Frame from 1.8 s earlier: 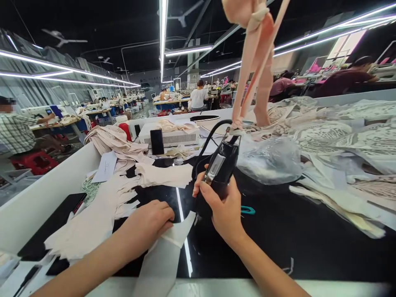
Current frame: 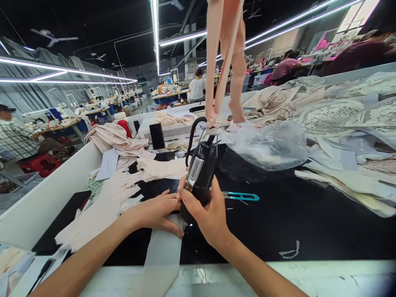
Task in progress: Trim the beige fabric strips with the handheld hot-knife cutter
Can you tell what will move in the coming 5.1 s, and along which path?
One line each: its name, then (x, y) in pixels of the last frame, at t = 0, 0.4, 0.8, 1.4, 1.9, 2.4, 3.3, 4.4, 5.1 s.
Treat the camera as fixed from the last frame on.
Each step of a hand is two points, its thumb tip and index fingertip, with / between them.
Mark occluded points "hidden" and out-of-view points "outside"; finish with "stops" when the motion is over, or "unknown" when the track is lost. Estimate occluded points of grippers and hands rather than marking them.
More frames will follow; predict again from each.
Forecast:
black handheld hot-knife cutter: (199, 177) (207, 171) (206, 168) (222, 180) (243, 183) (219, 155) (211, 156) (218, 163) (218, 165)
beige fabric piece: (163, 254) (164, 251) (163, 239) (166, 239) (164, 243) (171, 242) (171, 244) (174, 243) (179, 236)
left hand: (182, 236)/(190, 217) (176, 223)/(177, 214) (160, 230)/(177, 231) (172, 211)/(177, 211) (170, 216)/(176, 212) (171, 216)/(177, 213) (171, 217)/(178, 216) (172, 225)/(179, 228) (176, 232)/(182, 230)
right hand: (179, 187)/(185, 177) (182, 181)/(192, 174) (177, 178)/(189, 172) (188, 190)/(197, 178) (201, 191)/(206, 175) (177, 163)/(188, 153) (172, 163)/(183, 156) (179, 170)/(190, 162) (180, 174)/(190, 164)

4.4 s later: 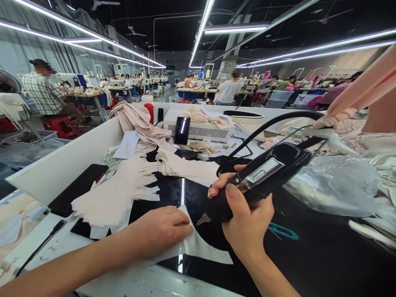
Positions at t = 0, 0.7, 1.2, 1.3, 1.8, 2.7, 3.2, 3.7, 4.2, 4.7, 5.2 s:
black handheld hot-knife cutter: (259, 181) (260, 185) (298, 198) (307, 205) (310, 217) (265, 198) (294, 194) (336, 189) stops
beige fabric piece: (183, 247) (188, 242) (192, 245) (194, 247) (161, 227) (158, 225) (198, 241) (189, 219) (191, 166) (188, 169) (191, 169)
left hand: (184, 229)/(189, 234) (186, 237)/(192, 236) (183, 235)/(193, 236) (188, 239)/(198, 242) (193, 250)/(201, 256) (192, 251)/(202, 256) (202, 230)/(197, 229) (195, 171)/(198, 173) (182, 146)/(178, 145) (172, 156)/(169, 152) (138, 163)/(135, 159)
right hand: (223, 180)/(234, 173) (223, 184)/(235, 175) (244, 193)/(258, 184) (251, 201)/(266, 189) (260, 211)/(273, 197) (227, 195)/(242, 188) unknown

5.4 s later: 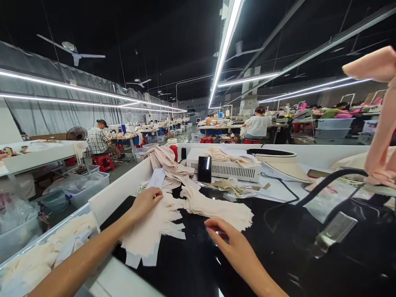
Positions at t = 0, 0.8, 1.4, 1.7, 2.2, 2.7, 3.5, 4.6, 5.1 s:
black handheld hot-knife cutter: (343, 235) (343, 235) (343, 235) (343, 235) (343, 235) (343, 235) (343, 235) (343, 235) (318, 234)
beige fabric piece: (150, 223) (196, 275) (200, 272) (191, 270) (184, 267) (180, 269) (194, 264) (195, 261) (189, 258)
left hand: (163, 197)/(162, 200) (206, 246)/(196, 258) (213, 250)/(204, 254) (206, 241)/(189, 249) (199, 238)/(178, 247) (194, 238)/(178, 248) outside/(202, 291) outside outside
right hand: (206, 226)/(204, 224) (202, 249)/(206, 255) (206, 269)/(208, 270) outside outside/(188, 281) outside (229, 255)/(214, 251) (326, 258)/outside (277, 231)/(302, 201)

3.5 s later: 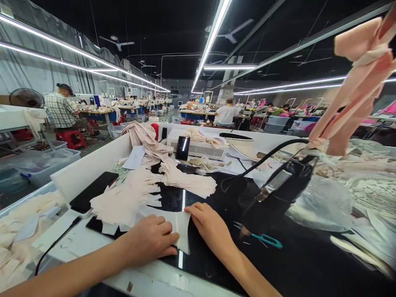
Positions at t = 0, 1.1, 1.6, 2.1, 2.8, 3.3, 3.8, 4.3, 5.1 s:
black handheld hot-knife cutter: (280, 191) (280, 191) (267, 191) (239, 203) (240, 204) (240, 204) (237, 203) (235, 202) (234, 201)
left hand: (178, 255)/(172, 240) (185, 258)/(181, 250) (191, 250)/(187, 255) (190, 250)/(192, 256) (193, 245)/(193, 249) (189, 243)/(194, 251) (186, 246)/(192, 254) (187, 249)/(190, 254) (186, 249)/(191, 254)
right hand: (195, 213)/(184, 212) (263, 207)/(317, 180) (237, 192)/(258, 170) (219, 204)/(235, 184) (215, 204)/(236, 186) (216, 202)/(236, 187) (216, 204)/(236, 186) (216, 203)/(234, 186) (214, 200)/(234, 184)

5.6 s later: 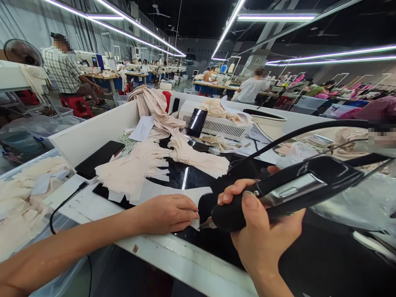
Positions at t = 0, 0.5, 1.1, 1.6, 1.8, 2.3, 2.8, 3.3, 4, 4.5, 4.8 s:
black handheld hot-knife cutter: (285, 194) (328, 189) (300, 185) (297, 183) (295, 183) (292, 182) (299, 190) (303, 193) (295, 182) (301, 183) (293, 181)
beige fabric piece: (172, 192) (178, 212) (170, 220) (171, 219) (171, 219) (170, 219) (171, 219) (171, 221) (175, 218) stops
left hand: (193, 221)/(198, 221) (190, 243)/(194, 244) (205, 224)/(211, 219) (206, 225)/(208, 217) (207, 224)/(207, 217) (207, 223)/(208, 216) (207, 222)/(209, 216) (200, 217)/(203, 220) (194, 215)/(198, 219) stops
right hand: (239, 185)/(266, 171) (266, 180)/(299, 180) (259, 176)/(282, 179) (259, 176)/(280, 178) (257, 175)/(279, 176) (255, 175)/(276, 174) (258, 182)/(281, 183) (259, 183)/(284, 187) (256, 172)/(277, 173) (258, 173)/(281, 172) (258, 172)/(278, 174)

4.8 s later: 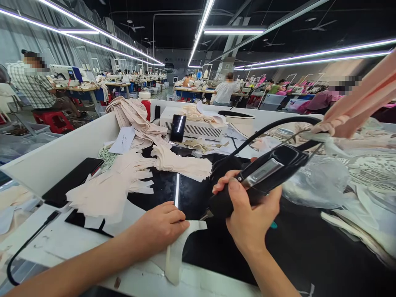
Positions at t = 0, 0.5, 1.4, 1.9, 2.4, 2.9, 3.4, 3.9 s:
black handheld hot-knife cutter: (259, 178) (260, 188) (284, 206) (293, 215) (290, 216) (253, 189) (242, 184) (244, 183)
beige fabric piece: (164, 231) (163, 231) (153, 222) (154, 221) (152, 220) (152, 221) (151, 217) (151, 215)
left hand: (183, 224)/(187, 228) (182, 224)/(187, 226) (163, 230)/(178, 231) (167, 227)/(176, 233) (193, 279)/(189, 234) (193, 284)/(190, 234) (191, 282)/(190, 239) (185, 278)/(185, 238)
right hand: (229, 174)/(246, 173) (225, 184)/(243, 176) (236, 196)/(266, 185) (237, 204)/(270, 193) (235, 204)/(267, 187) (215, 185)/(235, 183) (208, 181)/(226, 182) (208, 180)/(230, 175)

